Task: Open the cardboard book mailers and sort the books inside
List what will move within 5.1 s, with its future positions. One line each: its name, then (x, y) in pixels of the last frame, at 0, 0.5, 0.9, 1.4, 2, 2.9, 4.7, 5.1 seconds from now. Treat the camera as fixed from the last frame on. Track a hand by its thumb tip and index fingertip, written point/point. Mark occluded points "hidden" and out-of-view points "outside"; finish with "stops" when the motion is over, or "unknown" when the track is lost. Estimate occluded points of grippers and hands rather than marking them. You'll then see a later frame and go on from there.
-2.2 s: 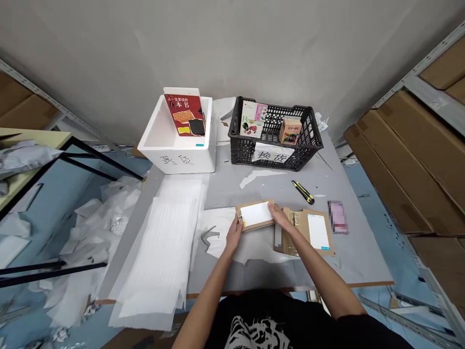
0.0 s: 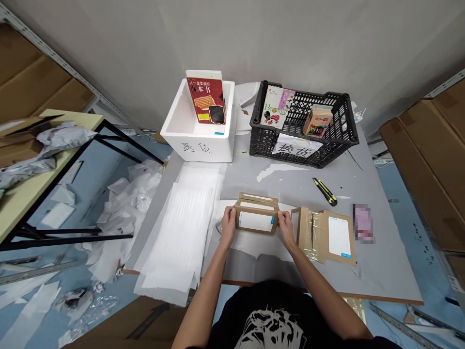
flat cardboard mailer with split white label: (256, 215) (256, 223) (252, 220) (245, 221) (241, 217) stops
cardboard box with shiny taped seam: (311, 235) (311, 235) (311, 235) (311, 235) (311, 235) (304, 225) (303, 218) (312, 220)
left hand: (233, 208)/(237, 210) (234, 215)/(232, 213) (232, 218)/(231, 213) (229, 204)/(230, 201) (237, 195)/(230, 189) (289, 215)/(289, 209) (313, 247)/(317, 229) (315, 254)/(326, 242)
right hand: (281, 212)/(277, 215) (274, 227)/(277, 227) (265, 226)/(261, 216) (256, 242)/(257, 224) (267, 225)/(264, 214) (315, 221)/(311, 215) (324, 224)/(314, 217) (327, 223)/(310, 217)

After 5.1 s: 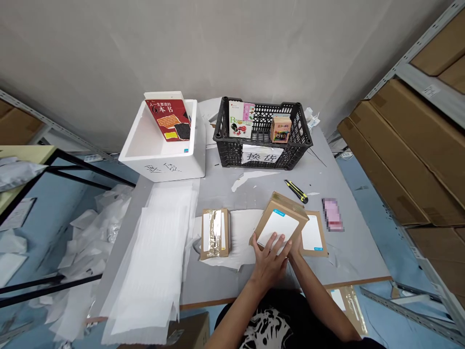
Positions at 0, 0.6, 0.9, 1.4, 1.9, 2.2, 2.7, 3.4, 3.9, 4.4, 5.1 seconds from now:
flat cardboard mailer with split white label: (214, 233) (214, 233) (214, 233) (214, 233) (199, 232) stops
cardboard box with shiny taped seam: (281, 223) (257, 216) (265, 219) (257, 228) (225, 232) stops
cardboard box with several white labels: (313, 234) (313, 234) (313, 234) (313, 234) (313, 234) (313, 234) (306, 228) (309, 225) (311, 226) (301, 227) (301, 228)
left hand: (286, 257)/(292, 243) (229, 223)/(244, 219) (258, 241)/(255, 223) (230, 239)/(226, 226) (197, 235)/(186, 229) (204, 233)/(188, 224) (302, 228)/(295, 221) (303, 248)/(300, 232) (312, 260)/(311, 241) (295, 238)/(294, 228) (289, 229)/(286, 221)
right hand: (296, 223)/(282, 220) (275, 238)/(270, 229) (287, 227)/(278, 223) (268, 228)/(266, 218) (233, 233)/(235, 217) (258, 227)/(256, 219) (317, 227)/(314, 222) (322, 232)/(321, 220) (326, 231)/(321, 218) unknown

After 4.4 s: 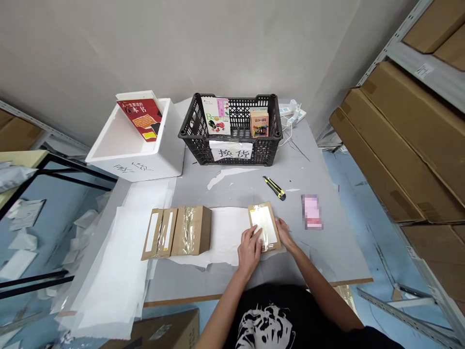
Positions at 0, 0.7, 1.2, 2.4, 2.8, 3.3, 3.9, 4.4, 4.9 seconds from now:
cardboard box with several white labels: (264, 228) (268, 228) (267, 228) (267, 220) (258, 218) (260, 219) (250, 224) (251, 224) (247, 221)
left hand: (257, 239)/(260, 228) (255, 229)/(255, 221) (254, 230)/(253, 220) (261, 229)/(251, 214) (249, 226)/(248, 213) (247, 234)/(254, 234) (232, 230)/(241, 228) (245, 232)/(235, 220) (251, 237)/(250, 211)

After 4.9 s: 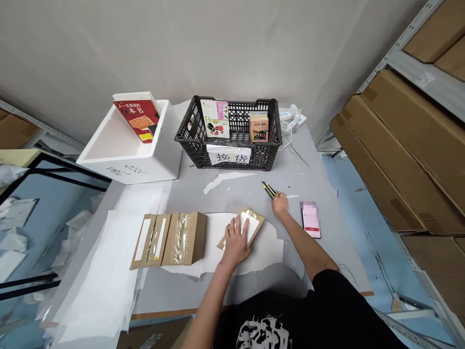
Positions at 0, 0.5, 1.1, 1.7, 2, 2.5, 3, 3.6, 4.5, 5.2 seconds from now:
cardboard box with several white labels: (243, 230) (239, 225) (240, 223) (240, 223) (240, 224) (239, 224) (240, 220) (252, 219) stops
black and yellow utility knife: (271, 192) (280, 207) (266, 212) (262, 211) (263, 213) (265, 218) (292, 227) (254, 209) (255, 218) (271, 252)
left hand: (248, 246)/(247, 219) (242, 236)/(236, 212) (245, 234)/(237, 211) (245, 234)/(237, 212) (244, 234)/(237, 212) (244, 234)/(238, 212) (248, 228)/(234, 210) (249, 229)/(243, 214) stops
right hand: (274, 200)/(275, 194) (282, 218)/(282, 209) (273, 223)/(267, 211) (271, 223)/(264, 214) (278, 228)/(264, 216) (286, 234)/(266, 220) (300, 244)/(297, 225) (263, 223)/(256, 209) (268, 236)/(257, 220) (286, 272)/(272, 250)

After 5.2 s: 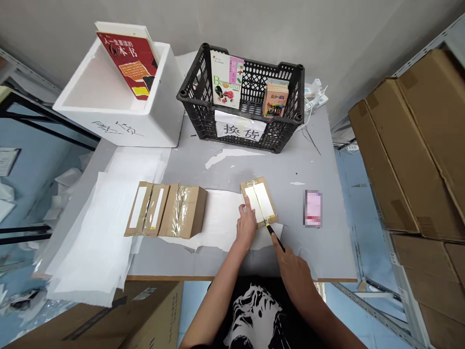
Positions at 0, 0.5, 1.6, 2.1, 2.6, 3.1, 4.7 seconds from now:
cardboard box with several white labels: (259, 202) (259, 202) (258, 200) (249, 199) (246, 201) (246, 202) (257, 220)
black and yellow utility knife: (275, 238) (279, 240) (297, 210) (285, 201) (279, 202) (279, 207) (284, 190)
left hand: (252, 210)/(246, 195) (252, 208)/(246, 193) (268, 210)/(264, 185) (255, 212)/(245, 185) (253, 213)/(244, 186) (253, 214)/(244, 188) (253, 220)/(241, 205)
right hand: (286, 257)/(273, 235) (299, 267)/(281, 243) (302, 216)/(299, 206) (293, 209)/(286, 197) (287, 208)/(280, 196) (289, 216)/(280, 203) (258, 216)/(271, 203)

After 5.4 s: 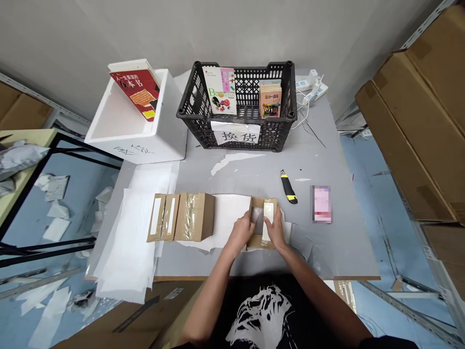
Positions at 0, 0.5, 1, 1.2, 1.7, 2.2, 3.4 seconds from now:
left hand: (249, 224)/(249, 214) (243, 221)/(244, 222) (243, 216)/(242, 199) (247, 204)/(251, 195) (244, 204)/(250, 198) (241, 206)/(247, 197) (237, 237)/(247, 228)
right hand: (266, 216)/(275, 204) (264, 219)/(271, 202) (268, 219)/(271, 204) (262, 212)/(265, 194) (273, 194)/(268, 192) (264, 209)/(262, 193) (290, 204)/(289, 198)

